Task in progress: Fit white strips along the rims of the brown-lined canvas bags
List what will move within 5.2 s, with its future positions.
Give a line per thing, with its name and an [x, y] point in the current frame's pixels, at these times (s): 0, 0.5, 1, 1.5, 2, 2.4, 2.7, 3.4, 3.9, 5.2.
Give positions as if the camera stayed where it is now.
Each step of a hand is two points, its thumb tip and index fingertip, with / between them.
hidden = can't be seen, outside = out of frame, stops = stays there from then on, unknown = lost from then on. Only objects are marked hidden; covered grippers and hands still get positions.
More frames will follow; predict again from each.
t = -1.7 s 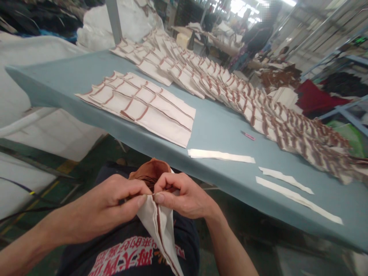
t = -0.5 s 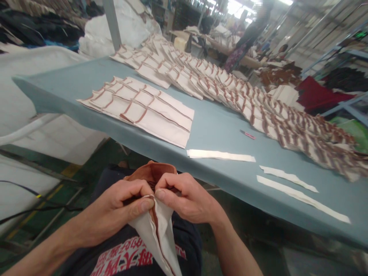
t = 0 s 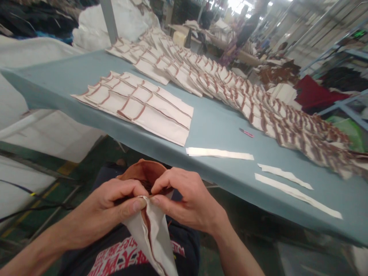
brown-lined cream canvas bag: [149, 211] [148, 210] [148, 209] [146, 213] [145, 215] [146, 217] [148, 218] [149, 215] [135, 194] [128, 175]
left hand: [147, 201]/[139, 218] [142, 200]/[137, 219] [144, 194]/[138, 213] [142, 196]/[124, 209] [140, 200]/[123, 211] [140, 200]/[124, 212] [146, 205]/[127, 220] [146, 194]/[140, 210] [141, 184]/[139, 201] [144, 173]/[145, 190]
right hand: [148, 198]/[152, 202] [152, 192]/[151, 204] [150, 193]/[153, 197] [146, 193]/[153, 199] [141, 199]/[149, 204] [143, 199]/[150, 206] [146, 199]/[153, 204] [147, 178]/[151, 186] [136, 191]/[148, 194] [155, 185]/[155, 196]

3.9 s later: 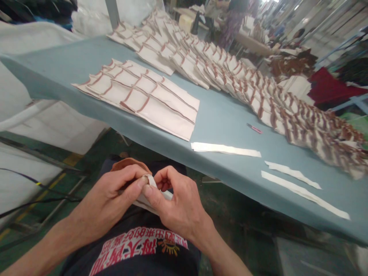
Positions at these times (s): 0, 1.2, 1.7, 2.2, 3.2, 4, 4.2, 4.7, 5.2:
brown-lined cream canvas bag: [139, 188] [132, 169] [157, 174] [157, 171] [156, 166] [172, 161] stops
white fabric strip: [226, 150] [226, 150] [226, 150] [221, 148] [222, 148] [216, 146] [217, 145] [216, 149] hidden
left hand: [146, 179]/[144, 196] [148, 167]/[149, 184] [165, 162]/[167, 173] unknown
right hand: [140, 186]/[153, 189] [160, 179]/[160, 191] [200, 148]/[203, 143] [194, 150]/[197, 145] [200, 148]/[197, 152] [224, 137]/[218, 146] [223, 136]/[216, 144] [251, 138]/[246, 140] unknown

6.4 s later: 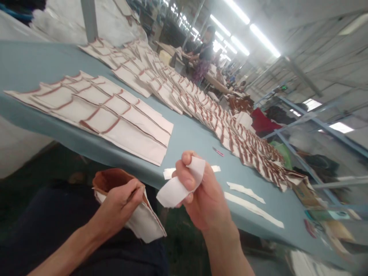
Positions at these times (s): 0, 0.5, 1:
white fabric strip: [180, 184] [114, 215] [129, 222]
right hand: [195, 152]/[183, 166] [155, 166]/[159, 187] [136, 193]/[145, 197]

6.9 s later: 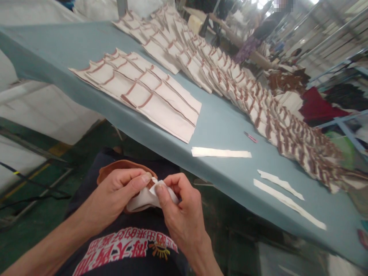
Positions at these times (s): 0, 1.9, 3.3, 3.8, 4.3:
brown-lined cream canvas bag: [131, 188] [124, 183] [133, 180] [130, 189] [132, 194]
white fabric strip: [151, 195] [145, 189] [156, 212] [150, 215] [143, 240]
right hand: [157, 184]/[160, 192] [141, 179]/[152, 188] [152, 184]/[162, 190] [159, 172]/[159, 175] [124, 207]/[141, 193]

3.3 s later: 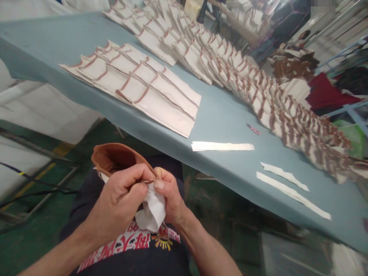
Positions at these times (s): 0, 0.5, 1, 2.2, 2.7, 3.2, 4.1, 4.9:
brown-lined cream canvas bag: [129, 178] [126, 187] [127, 192] [150, 188] [143, 190] [144, 193] [140, 195] [140, 196]
white fabric strip: [154, 209] [147, 212] [140, 237] [147, 225] [143, 224] [142, 233] [140, 257] [142, 251]
left hand: [147, 183]/[147, 198] [132, 187]/[138, 198] [123, 190]/[137, 208] [127, 193]/[150, 199] [124, 191]/[142, 195] [132, 189]/[121, 215] [141, 217]/[116, 231] [137, 212]/[123, 241]
right hand: [148, 181]/[161, 186] [155, 169]/[156, 172] [119, 206]/[137, 191] [133, 209]/[157, 197] [128, 201]/[153, 200] [142, 206]/[150, 213] [133, 231]/[154, 223] [143, 219]/[148, 224]

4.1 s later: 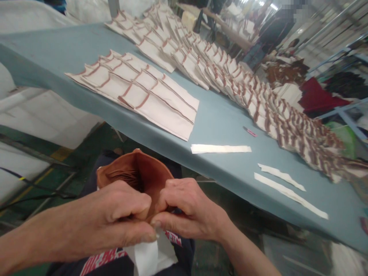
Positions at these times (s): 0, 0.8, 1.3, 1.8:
brown-lined cream canvas bag: [144, 195] [144, 197] [157, 206] [153, 200]
left hand: [145, 217]/[122, 230] [142, 212]/[129, 240] unknown
right hand: [139, 229]/[158, 222] [148, 218]/[152, 223] [177, 232]/[173, 223] [168, 202]/[169, 211]

